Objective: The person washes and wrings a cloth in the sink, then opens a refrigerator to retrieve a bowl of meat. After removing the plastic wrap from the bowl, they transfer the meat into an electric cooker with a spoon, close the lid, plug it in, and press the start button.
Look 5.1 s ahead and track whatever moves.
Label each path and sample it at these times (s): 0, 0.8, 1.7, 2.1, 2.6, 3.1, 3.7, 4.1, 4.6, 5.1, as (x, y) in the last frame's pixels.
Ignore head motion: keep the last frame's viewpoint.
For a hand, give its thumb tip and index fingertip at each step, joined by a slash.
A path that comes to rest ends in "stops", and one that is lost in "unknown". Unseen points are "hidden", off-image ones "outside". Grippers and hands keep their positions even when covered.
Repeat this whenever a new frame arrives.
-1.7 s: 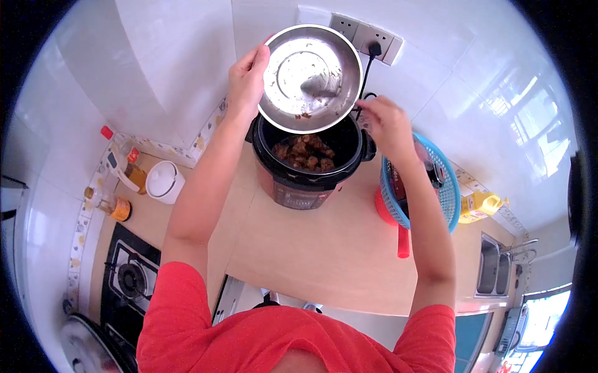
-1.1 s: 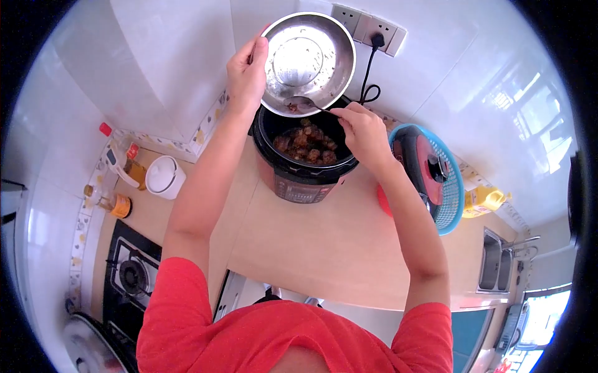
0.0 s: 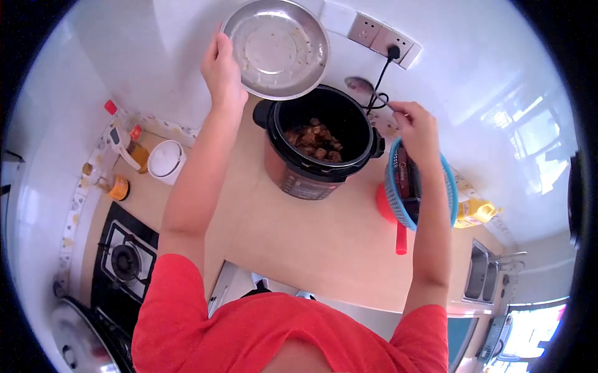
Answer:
shallow steel bowl: (276, 48) (455, 250) (468, 347) (491, 315) (503, 288) (509, 281) (511, 278) (512, 279) (512, 280) (506, 280)
metal spoon: (373, 94) (461, 302) (464, 348) (484, 316) (496, 293) (504, 284) (506, 281) (506, 281) (507, 282) (501, 285)
left hand: (223, 35)/(226, 28) (433, 246)/(439, 232) (463, 347)/(463, 345) (486, 317)/(485, 316) (500, 291)/(499, 290) (507, 283)/(507, 280) (509, 280)/(508, 278) (510, 280)/(509, 279) (509, 282)/(509, 280) (502, 285)/(503, 282)
right hand: (394, 116)/(388, 104) (469, 325)/(460, 302) (463, 357)/(468, 354) (486, 359)/(489, 358) (499, 295)/(499, 294) unknown

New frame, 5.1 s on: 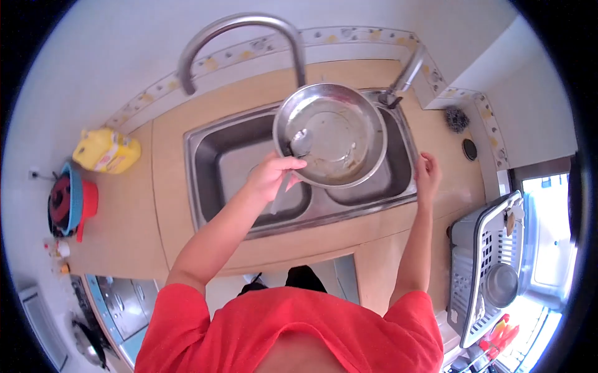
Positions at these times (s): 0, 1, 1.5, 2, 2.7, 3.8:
shallow steel bowl: (330, 135) (97, 296) (78, 293) (62, 272) (43, 246) (42, 226)
metal spoon: (290, 170) (104, 316) (70, 289) (55, 264) (40, 247) (37, 220)
left hand: (303, 164)/(308, 154) (103, 309)/(104, 300) (80, 303)/(82, 297) (64, 282)/(65, 276) (43, 253)/(45, 247) (41, 232)/(43, 226)
right hand: (419, 156)/(419, 154) (113, 332)/(107, 331) (72, 288)/(71, 287) (56, 263)/(56, 262) (40, 248)/(39, 247) (37, 222)/(37, 219)

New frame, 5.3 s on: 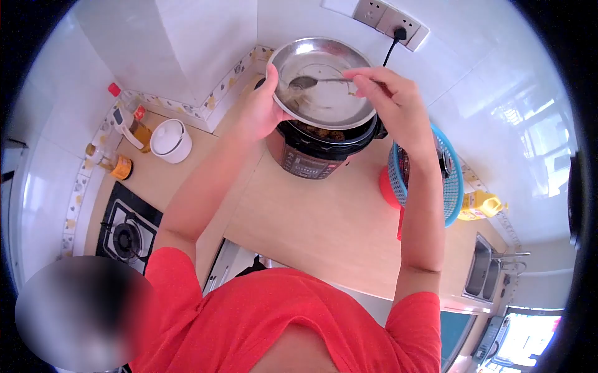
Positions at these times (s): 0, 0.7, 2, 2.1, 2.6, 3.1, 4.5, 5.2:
shallow steel bowl: (323, 83) (309, 64) (363, 63) (362, 61) (348, 60) (287, 46) (284, 217) (284, 217)
metal spoon: (324, 81) (371, 72) (387, 77) (368, 90) (351, 109) (338, 116) (311, 232) (309, 232)
red and black cooker lid: (437, 168) (437, 168) (437, 168) (437, 168) (437, 168) (437, 168) (437, 168) (424, 168)
left hand: (269, 64)/(301, 71) (281, 49)/(278, 46) (350, 61)/(351, 27) (349, 60)/(350, 25) (334, 56)/(334, 23) (253, 43)/(260, 45) (222, 229)/(247, 214) (217, 225)/(254, 209)
right hand: (359, 81)/(352, 75) (406, 92)/(400, 83) (403, 108)/(402, 98) (388, 112)/(387, 101) (375, 124)/(373, 116) (357, 122)/(355, 116) (332, 250)/(330, 236) (443, 158)/(452, 148)

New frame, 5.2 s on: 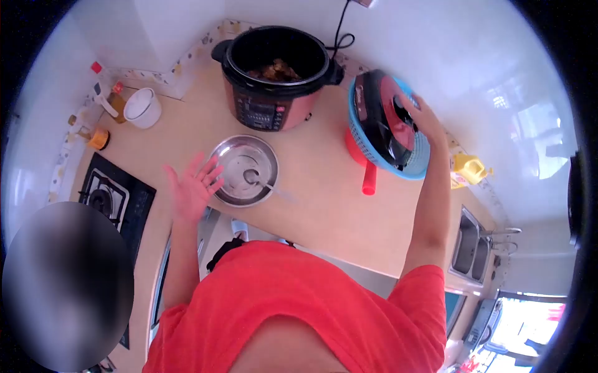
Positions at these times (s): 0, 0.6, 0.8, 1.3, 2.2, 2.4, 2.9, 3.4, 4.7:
red and black cooker lid: (387, 116) (374, 71) (308, 36) (272, 46) (276, 54) stops
left hand: (166, 166)/(203, 153) (144, 180)/(172, 163) (144, 175)/(173, 158) (127, 198)/(151, 180) (145, 173)/(171, 159) (145, 168)/(172, 155) (144, 170)/(171, 157) (136, 174)/(163, 160) (138, 208)/(165, 190)
right hand: (404, 101)/(417, 95) (374, 48)/(387, 44) (306, 17)/(319, 8) (259, 33)/(271, 18) (260, 32)/(274, 24) (261, 34)/(270, 24) (264, 38)/(266, 27) (320, 13)/(328, 9) (312, 174)/(311, 160)

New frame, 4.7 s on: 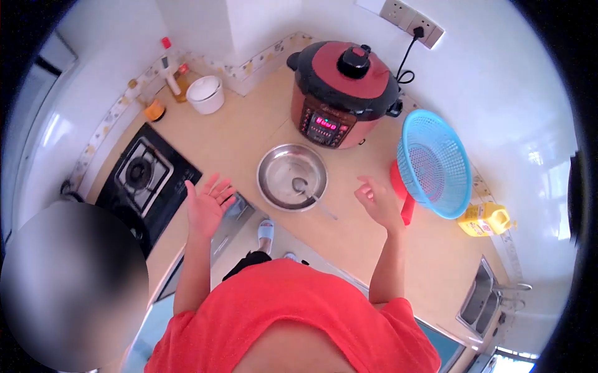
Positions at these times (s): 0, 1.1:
left hand: (187, 182)/(219, 174) (135, 288)/(154, 267)
right hand: (361, 192)/(362, 180) (344, 131)/(353, 136)

